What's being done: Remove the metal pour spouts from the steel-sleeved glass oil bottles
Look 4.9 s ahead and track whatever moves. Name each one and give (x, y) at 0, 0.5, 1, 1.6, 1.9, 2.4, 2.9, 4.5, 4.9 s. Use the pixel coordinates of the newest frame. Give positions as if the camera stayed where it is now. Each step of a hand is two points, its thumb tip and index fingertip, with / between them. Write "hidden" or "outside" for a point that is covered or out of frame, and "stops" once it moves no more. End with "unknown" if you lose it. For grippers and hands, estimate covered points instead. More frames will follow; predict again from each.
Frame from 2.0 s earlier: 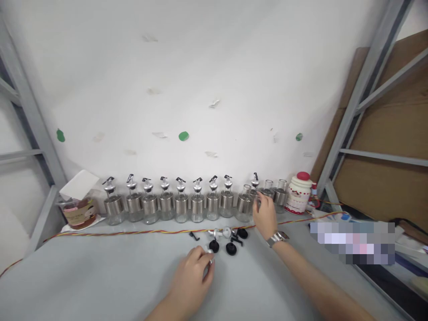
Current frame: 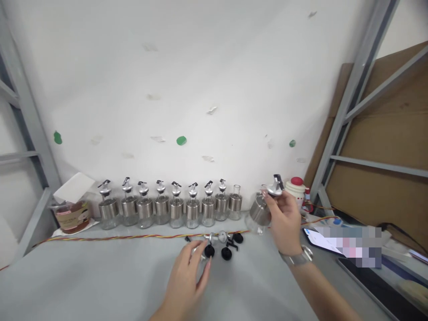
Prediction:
steel-sleeved glass oil bottle: (260, 212) (215, 258) (210, 256) (210, 258) (216, 268) (222, 274) (224, 270) (229, 262) (261, 214)
metal pour spout: (275, 188) (235, 224) (235, 234) (235, 236) (239, 233) (242, 228) (238, 227) hidden (204, 253)
black spout flip lever: (279, 179) (239, 215) (241, 228) (240, 232) (243, 228) (244, 221) (240, 222) hidden hidden
black spout stopper: (272, 193) (231, 229) (231, 238) (231, 241) (235, 238) (238, 234) (236, 231) hidden hidden
left hand: (206, 263)/(208, 243) (213, 275)/(208, 248) (199, 271)/(204, 246) (203, 277)/(205, 249) (219, 296)/(217, 268) (218, 276)/(228, 274) (228, 281)/(226, 267) (209, 261)/(215, 256) (199, 247)/(208, 241)
right hand: (266, 196)/(269, 189) (229, 232)/(227, 225) (228, 227)/(234, 239) (229, 229)/(236, 245) (232, 229)/(240, 242) (239, 226)/(234, 228) (237, 222)/(235, 236) (238, 229)/(232, 229) (269, 206)/(269, 204)

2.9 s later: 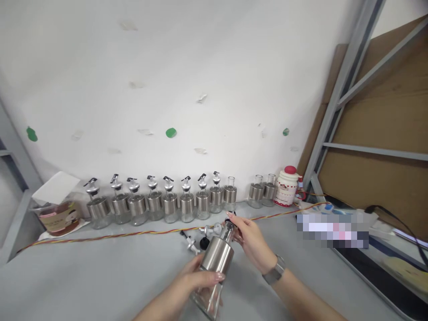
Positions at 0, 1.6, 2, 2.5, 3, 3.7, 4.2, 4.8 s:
steel-sleeved glass oil bottle: (216, 264) (220, 257) (253, 205) (251, 204) (248, 200) (244, 195) stops
metal pour spout: (231, 219) hidden (197, 248) (196, 248) (199, 249) (186, 250) (189, 249) (197, 258)
black spout flip lever: (233, 214) hidden hidden hidden hidden hidden hidden (202, 246)
black spout stopper: (229, 224) hidden hidden hidden hidden (182, 247) (183, 249) (192, 264)
left hand: (221, 275)/(220, 260) (202, 256)/(209, 250) (192, 242)/(201, 235) (194, 243)/(202, 236) (197, 244)/(204, 239) (198, 245)/(184, 227) (203, 250)/(196, 239) (206, 265)/(204, 243)
right hand: (230, 215)/(229, 228) (231, 221)/(225, 222) (263, 196)/(262, 195) (250, 196)/(255, 201) unknown

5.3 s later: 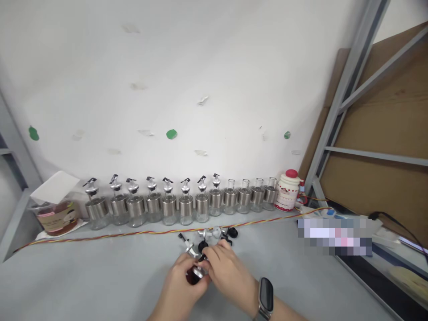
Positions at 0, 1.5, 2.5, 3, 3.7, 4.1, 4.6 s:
metal pour spout: (198, 272) (202, 285) (202, 284) (201, 282) stops
black spout flip lever: (201, 259) (205, 269) (206, 266) (204, 264) stops
black spout stopper: (193, 277) (199, 290) stops
left hand: (206, 272)/(206, 276) (204, 281)/(206, 289) (203, 279)/(206, 285) (201, 282)/(204, 284) (200, 280)/(205, 277) (199, 282)/(203, 280) (198, 283)/(201, 283)
right hand: (202, 260)/(202, 261) (203, 272)/(207, 273) (205, 269)/(206, 272) (201, 270)/(204, 267) (199, 269)/(203, 271) (199, 276)/(198, 266) (199, 280)/(199, 259)

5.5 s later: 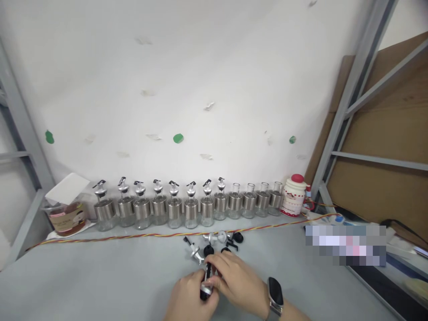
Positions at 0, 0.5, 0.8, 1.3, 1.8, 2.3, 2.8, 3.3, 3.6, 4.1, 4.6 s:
black spout flip lever: (208, 270) (209, 270) (208, 271) (208, 273) (210, 272) (211, 270) (211, 269) (213, 273) (213, 271) (215, 256) (217, 243)
left hand: (208, 288)/(210, 291) (208, 288)/(209, 292) (208, 288)/(209, 292) (208, 290)/(210, 293) (209, 289)/(211, 295) (213, 285)/(214, 290) (213, 288)/(213, 294) (216, 281)/(216, 293) (213, 282)/(214, 293) (213, 280)/(208, 291) (211, 283)/(210, 283)
right hand: (206, 282)/(205, 266) (207, 283)/(206, 263) (208, 281)/(207, 264) (208, 285)/(206, 266) (208, 279)/(210, 271) (210, 273)/(213, 275) (206, 277)/(215, 271) (211, 274)/(216, 275) (210, 271)/(215, 275) (225, 240)/(223, 247) (224, 241)/(222, 249)

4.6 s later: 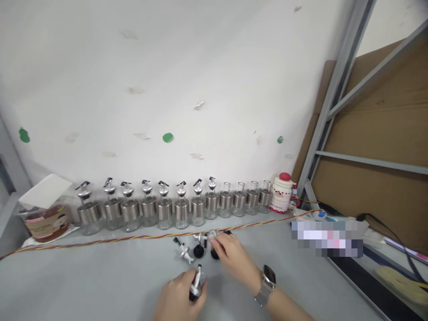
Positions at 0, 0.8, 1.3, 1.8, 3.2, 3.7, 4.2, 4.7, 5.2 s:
metal pour spout: (196, 286) (198, 288) (200, 282) (195, 275) (192, 274) (201, 260) (203, 267) (197, 266) (197, 268)
black spout stopper: (193, 295) (194, 296) (196, 290) (190, 280) (187, 280) (194, 262) (198, 271) (192, 269) hidden
left hand: (199, 283)/(199, 282) (198, 288)/(192, 250) (197, 285)/(196, 249) (194, 278)/(198, 270) (194, 273)/(187, 246) (198, 274)/(189, 246) (194, 265)/(194, 271) (192, 262)/(194, 270) (192, 263)/(197, 263)
right hand: (213, 240)/(211, 248) (196, 256)/(207, 271) (200, 261)/(208, 271) (201, 252)/(205, 268) (215, 235)/(213, 244) (204, 245)/(208, 263) (203, 245)/(203, 269) (201, 254)/(196, 268) (199, 259)/(202, 280)

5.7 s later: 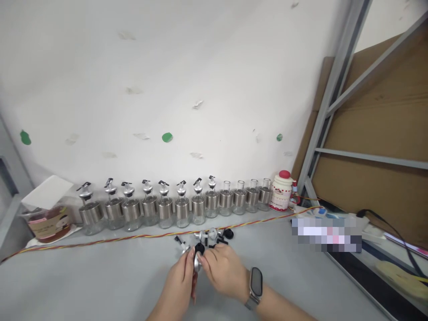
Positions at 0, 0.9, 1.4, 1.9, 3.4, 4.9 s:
metal pour spout: (197, 261) (197, 261) (200, 264) (199, 256) (198, 259) (224, 227)
black spout stopper: hidden (193, 262) (197, 259) (192, 256) (190, 261) (170, 238)
left hand: (195, 250)/(199, 263) (191, 258)/(196, 263) (197, 249)/(202, 260) (190, 259)/(192, 260) (193, 259)/(196, 264) (168, 235)/(167, 248)
right hand: (201, 259)/(203, 265) (200, 244)/(202, 273) (205, 260)/(207, 269) (202, 240)/(201, 269) (200, 247)/(197, 261) (227, 222)/(226, 229)

